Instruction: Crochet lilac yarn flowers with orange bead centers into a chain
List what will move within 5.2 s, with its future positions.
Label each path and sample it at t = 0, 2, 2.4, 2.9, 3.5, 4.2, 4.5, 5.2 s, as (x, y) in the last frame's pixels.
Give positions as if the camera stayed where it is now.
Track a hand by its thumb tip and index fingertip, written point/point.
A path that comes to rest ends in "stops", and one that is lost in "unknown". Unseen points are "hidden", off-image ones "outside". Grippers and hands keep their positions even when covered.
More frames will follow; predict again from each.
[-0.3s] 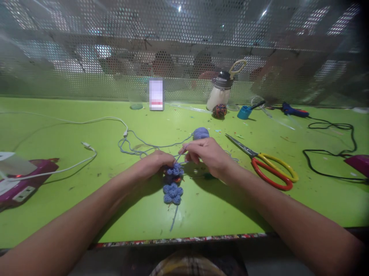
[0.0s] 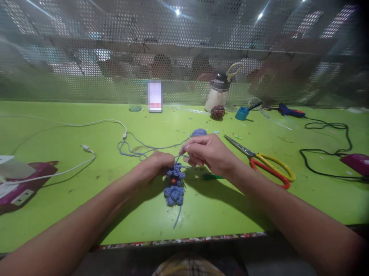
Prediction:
lilac crocheted flower chain with orange bead: (174, 185) (162, 185) (166, 177) (171, 172) (170, 180) (171, 183) (171, 186) (171, 182)
left hand: (177, 168)/(173, 169) (173, 169)/(171, 173) (175, 152)/(173, 167) (178, 170)/(179, 166) (186, 168)/(183, 170) (190, 173)/(188, 170) (188, 182)/(190, 169) (184, 177)/(188, 166)
right hand: (184, 150)/(183, 157) (213, 165)/(206, 158) (175, 167)/(179, 170) (187, 158)/(189, 164) (182, 161)/(190, 171) (195, 172)/(199, 177) (193, 167)/(195, 173) (194, 163)/(199, 170)

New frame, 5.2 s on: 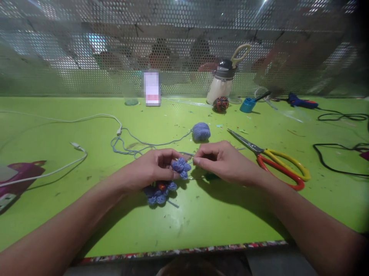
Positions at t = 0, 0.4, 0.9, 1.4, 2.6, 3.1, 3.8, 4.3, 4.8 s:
lilac crocheted flower chain with orange bead: (167, 184) (169, 189) (178, 190) (174, 185) (174, 190) (173, 188) (172, 194) stops
left hand: (183, 179)/(187, 165) (179, 171)/(189, 163) (188, 191)/(193, 149) (177, 177)/(187, 155) (185, 174)/(182, 176) (178, 172)/(181, 172) (177, 178)/(184, 180) (186, 177)/(182, 179) (180, 179)/(181, 179)
right hand: (194, 162)/(200, 170) (185, 165)/(192, 173) (188, 163)/(191, 172) (194, 157)/(188, 158) (192, 164)/(183, 163) (196, 171)/(187, 171) (192, 183)/(191, 181) (193, 179)/(189, 180) (190, 182)/(190, 183)

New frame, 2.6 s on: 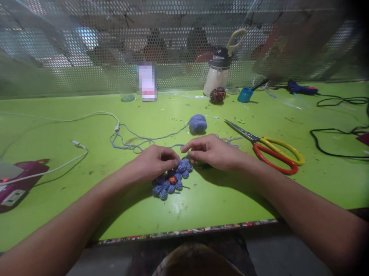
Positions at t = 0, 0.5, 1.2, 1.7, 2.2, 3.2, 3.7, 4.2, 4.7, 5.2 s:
left hand: (182, 164)/(180, 167) (175, 163)/(178, 163) (175, 168)/(181, 169) (182, 166)/(180, 168) (177, 169)/(178, 169) (178, 170)/(178, 169) (180, 165)/(179, 167) (179, 167)/(179, 166) (184, 161)/(180, 162) (182, 162)/(179, 161)
right hand: (189, 155)/(181, 154) (192, 161)/(184, 161) (189, 171)/(187, 170) (190, 169)/(186, 170) (187, 171)/(187, 171) (186, 170)/(185, 169) (187, 163)/(186, 167) (188, 166)/(187, 168) (189, 160)/(188, 163) (186, 158)/(182, 158)

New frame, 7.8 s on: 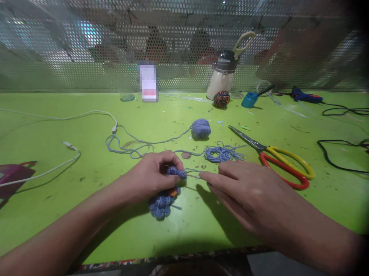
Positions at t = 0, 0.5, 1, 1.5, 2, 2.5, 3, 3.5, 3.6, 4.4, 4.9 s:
lilac crocheted flower chain with orange bead: (167, 195) (167, 196) (169, 195) (171, 194) (169, 196) (169, 197) (167, 199) (166, 198) (165, 198) (164, 192) (161, 187)
green-handled crochet hook: (198, 177) (197, 178) (195, 174) (201, 184) (194, 186) (193, 185) (194, 205) (194, 203) (193, 204) (190, 190) (195, 182)
left hand: (184, 182)/(182, 174) (183, 182)/(182, 175) (179, 176)/(185, 173) (188, 177)/(184, 170) (196, 177)/(186, 173) (191, 177)/(185, 176) (192, 179)/(184, 177) (189, 179)/(185, 180) (188, 178)/(185, 179) (184, 167)/(180, 168) (181, 164)/(177, 153)
right hand: (217, 186)/(205, 185) (219, 188)/(208, 189) (218, 191)/(205, 190) (199, 186)/(195, 188) (190, 189)/(185, 183) (187, 186)/(185, 183) (197, 175)/(195, 180) (174, 151)/(191, 162) (173, 155)/(190, 161) (187, 198)/(196, 209) (193, 194)/(208, 209)

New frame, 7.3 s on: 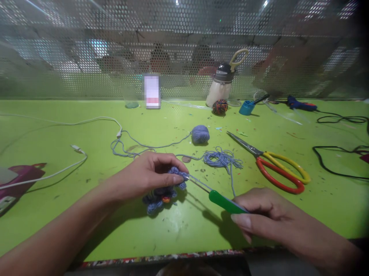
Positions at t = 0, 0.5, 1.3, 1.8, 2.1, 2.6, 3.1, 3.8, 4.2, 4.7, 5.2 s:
lilac crocheted flower chain with orange bead: (165, 194) (165, 196) (167, 193) (169, 193) (165, 192) (163, 195) (163, 198) (163, 205) (163, 196) (159, 195) (160, 194)
green-handled crochet hook: (225, 203) (224, 203) (218, 191) (218, 192) (200, 189) (193, 190) (191, 197) (192, 211) (191, 192) (184, 173) (190, 174)
left hand: (186, 180)/(186, 177) (187, 182)/(187, 179) (183, 178)/(188, 179) (188, 181)/(185, 177) (189, 171)/(182, 166) (188, 172)/(185, 176) (186, 176)/(184, 178) (187, 186)/(187, 191) (184, 173)/(184, 177) (177, 165)/(178, 171) (180, 165)/(180, 170)
right hand: (227, 217)/(249, 244) (225, 215)/(247, 244) (224, 199)/(247, 219) (222, 200)/(246, 225) (200, 198)/(219, 220) (200, 187)/(217, 204) (208, 147)/(196, 138) (191, 162)/(180, 169) (203, 180)/(202, 189) (195, 182)/(191, 188) (182, 179)/(190, 192)

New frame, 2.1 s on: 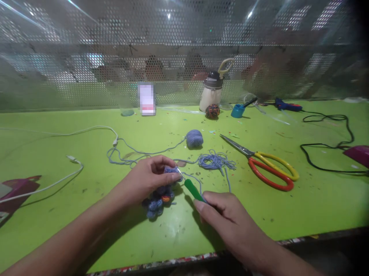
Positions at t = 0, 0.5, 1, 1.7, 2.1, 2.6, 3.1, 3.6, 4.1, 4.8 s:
lilac crocheted flower chain with orange bead: (161, 196) (159, 200) (159, 203) (159, 210) (159, 201) (155, 200) (157, 199) stops
green-handled crochet hook: (194, 192) (189, 193) (187, 200) (188, 214) (186, 195) (179, 177) (185, 178) (184, 173) (186, 171) (198, 176)
left hand: (184, 175)/(177, 170) (182, 176)/(181, 179) (181, 180)/(180, 181) (183, 190)/(183, 195) (179, 176)/(179, 181) (173, 169)/(174, 175) (175, 169)/(176, 175) stops
right hand: (194, 201)/(214, 221) (194, 189)/(212, 205) (201, 150)/(189, 142) (185, 166)/(175, 173) (198, 182)/(197, 191) (191, 185)/(187, 191) (177, 183)/(186, 195) (183, 175)/(189, 190) (194, 178)/(191, 182) (209, 181)/(213, 192)

